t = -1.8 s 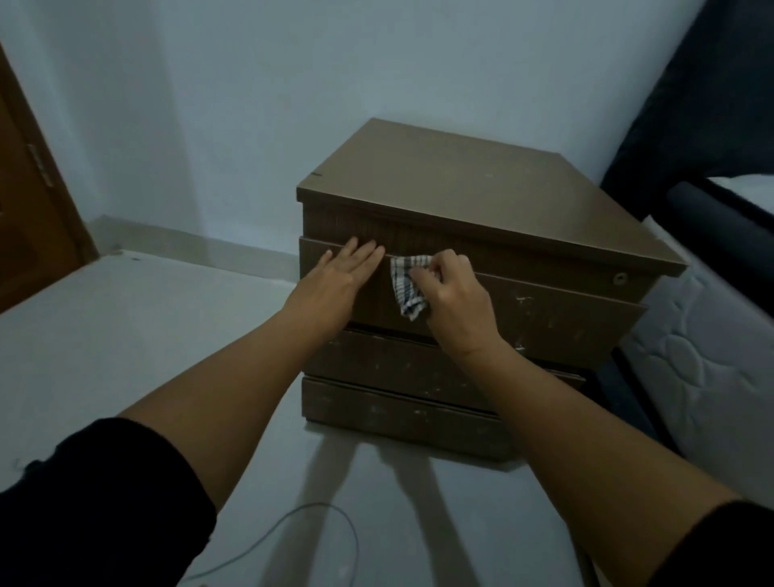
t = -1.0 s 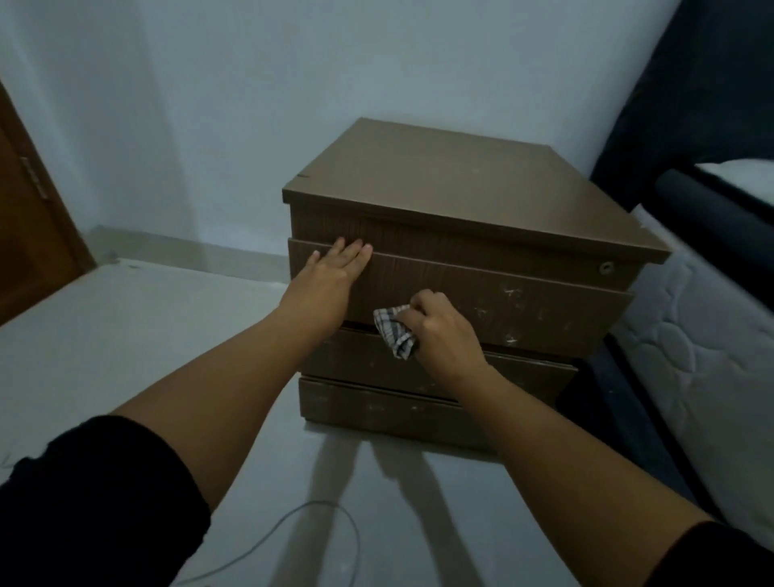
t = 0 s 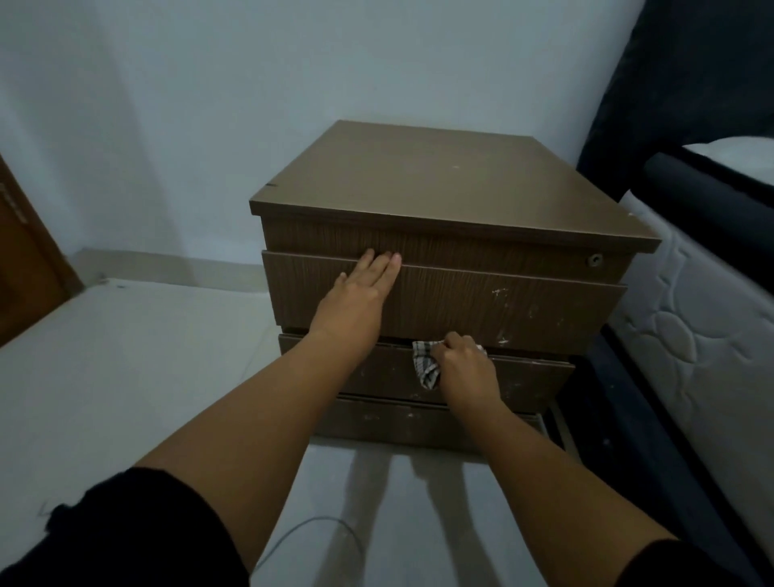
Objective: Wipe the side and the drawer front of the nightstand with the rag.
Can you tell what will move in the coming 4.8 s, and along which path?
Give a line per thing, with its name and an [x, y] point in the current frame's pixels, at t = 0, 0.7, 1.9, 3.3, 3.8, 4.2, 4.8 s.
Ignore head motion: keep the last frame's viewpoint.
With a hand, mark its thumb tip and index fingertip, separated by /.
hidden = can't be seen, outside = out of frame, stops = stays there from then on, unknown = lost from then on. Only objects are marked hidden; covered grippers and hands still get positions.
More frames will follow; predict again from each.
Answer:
checkered rag: [426, 363] [475, 317] [504, 344] [545, 362] [502, 383] [431, 399] [424, 402]
brown wooden drawer with chipped edge: [411, 375] [411, 375] [411, 375] [411, 375] [411, 375] [421, 370] [419, 398]
left hand: [364, 308]/[395, 240] [412, 313]/[447, 246] [459, 318]/[494, 252] [480, 317]/[523, 253] [437, 349]/[477, 288] [318, 376]/[330, 324] [306, 396]/[319, 334]
right hand: [445, 357]/[437, 346] [492, 339]/[490, 323] [520, 368]/[520, 349] [564, 384]/[562, 372] [518, 388]/[504, 367] [450, 400]/[436, 342] [439, 397]/[430, 349]

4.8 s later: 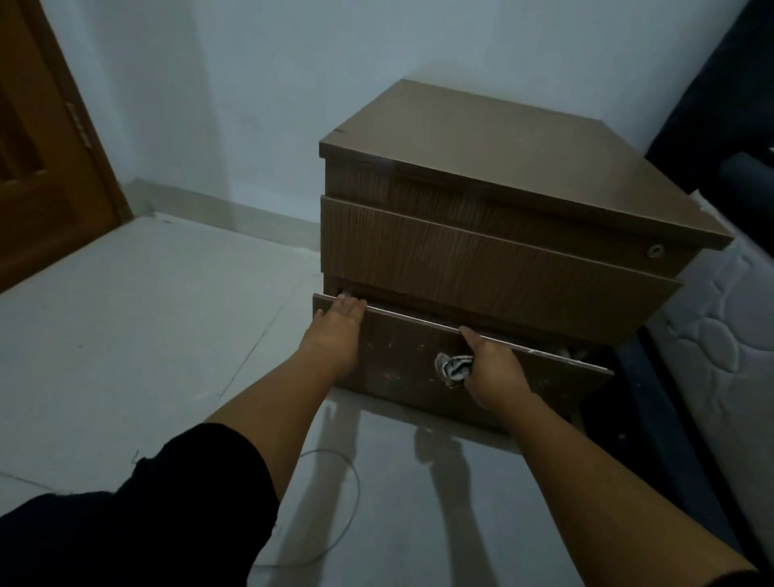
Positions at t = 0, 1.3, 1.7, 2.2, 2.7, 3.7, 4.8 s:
checkered rag: [452, 369] [336, 322] [402, 340] [494, 362] [563, 377] [529, 360] [320, 350]
brown wooden drawer with chipped edge: [443, 368] [450, 368] [441, 369] [443, 364] [441, 367] [454, 344] [451, 343]
left hand: [342, 345]/[361, 290] [295, 334]/[317, 284] [341, 341]/[372, 296] [428, 364]/[459, 322] [439, 381]/[456, 329] [382, 336]/[408, 291] [305, 303]/[317, 278]
right hand: [468, 367]/[465, 320] [354, 312]/[350, 303] [424, 330]/[409, 309] [515, 358]/[499, 328] [590, 376]/[569, 347] [542, 376]/[536, 341] [328, 345]/[333, 348]

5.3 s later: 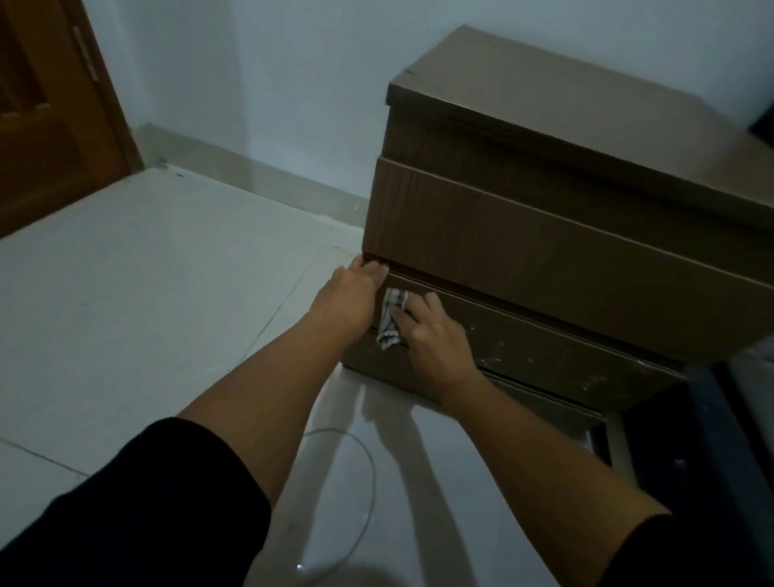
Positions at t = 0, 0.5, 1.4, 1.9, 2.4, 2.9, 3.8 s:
checkered rag: [392, 317] [404, 352] [457, 345] [434, 375] [506, 335] [479, 388] [520, 385]
left hand: [364, 291]/[385, 253] [364, 311]/[395, 255] [410, 326]/[448, 280] [406, 329]/[446, 282] [450, 328]/[488, 293] [451, 332]/[491, 296] [488, 354]/[524, 307]
right hand: [404, 327]/[400, 316] [424, 379]/[421, 371] [475, 362]/[473, 360] [451, 373]/[448, 369] [520, 360]/[521, 342] [488, 403]/[492, 397] [532, 424]/[538, 410]

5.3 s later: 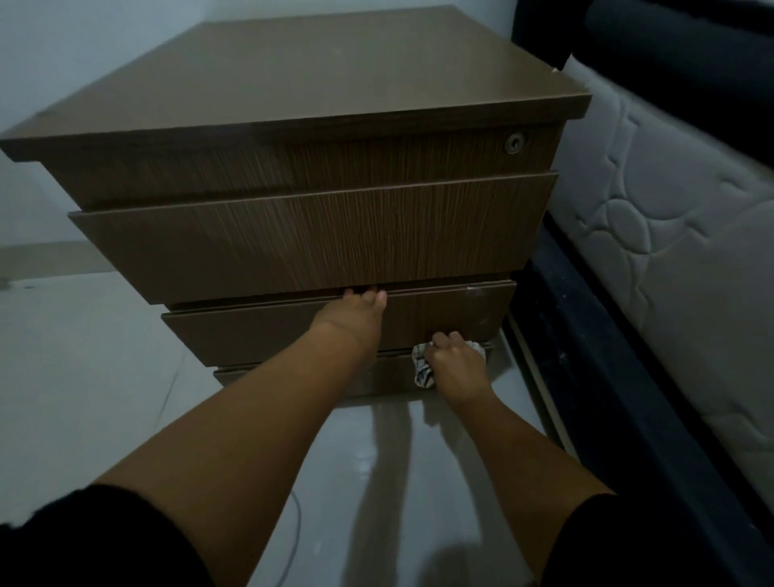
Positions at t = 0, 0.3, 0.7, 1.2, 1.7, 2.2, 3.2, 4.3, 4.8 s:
checkered rag: [424, 364] [459, 311] [478, 300] [463, 348] [442, 345] [416, 360] [316, 365] [270, 404] [374, 392]
brown wooden drawer: [375, 376] [375, 376] [375, 376] [375, 376] [375, 376] [375, 376] [353, 383] [356, 401] [351, 400]
left hand: [359, 341]/[380, 284] [365, 338]/[394, 280] [391, 330]/[420, 277] [397, 326]/[424, 277] [391, 332]/[419, 277] [280, 420]/[291, 361] [265, 412]/[270, 362] [224, 438]/[236, 383] [296, 429]/[313, 374]
right hand: [446, 395]/[439, 378] [483, 316]/[477, 313] [512, 298]/[494, 297] [480, 383]/[473, 362] [465, 395]/[449, 356] [430, 372]/[418, 343] [321, 371]/[311, 357] [272, 389]/[273, 384] [378, 380]/[371, 374]

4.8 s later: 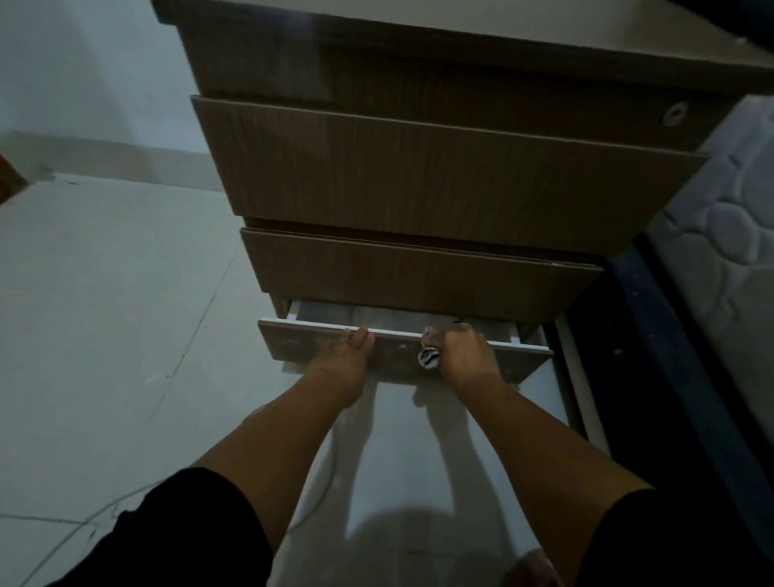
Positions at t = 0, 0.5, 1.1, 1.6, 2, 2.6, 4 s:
checkered rag: [429, 352] [521, 360] [527, 348] [443, 360] [317, 347] [306, 326] [342, 365]
brown wooden drawer: [402, 356] [409, 357] [409, 336] stops
left hand: [350, 370]/[373, 322] [376, 383]/[392, 330] [403, 370]/[396, 312] [360, 346]/[358, 300] [283, 317]/[280, 291] [271, 336]/[284, 305] [284, 339]/[311, 310]
right hand: [438, 341]/[428, 334] [537, 356]/[524, 351] [534, 371]/[530, 343] [451, 350]/[453, 345] [313, 335]/[321, 339] [281, 312]/[288, 318] [336, 353]/[343, 368]

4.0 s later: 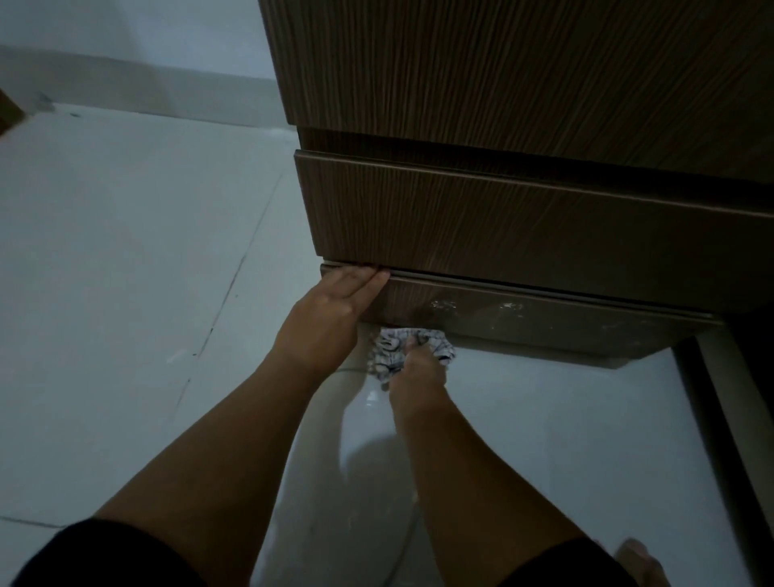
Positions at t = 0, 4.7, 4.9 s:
checkered rag: [406, 351] hidden [632, 358]

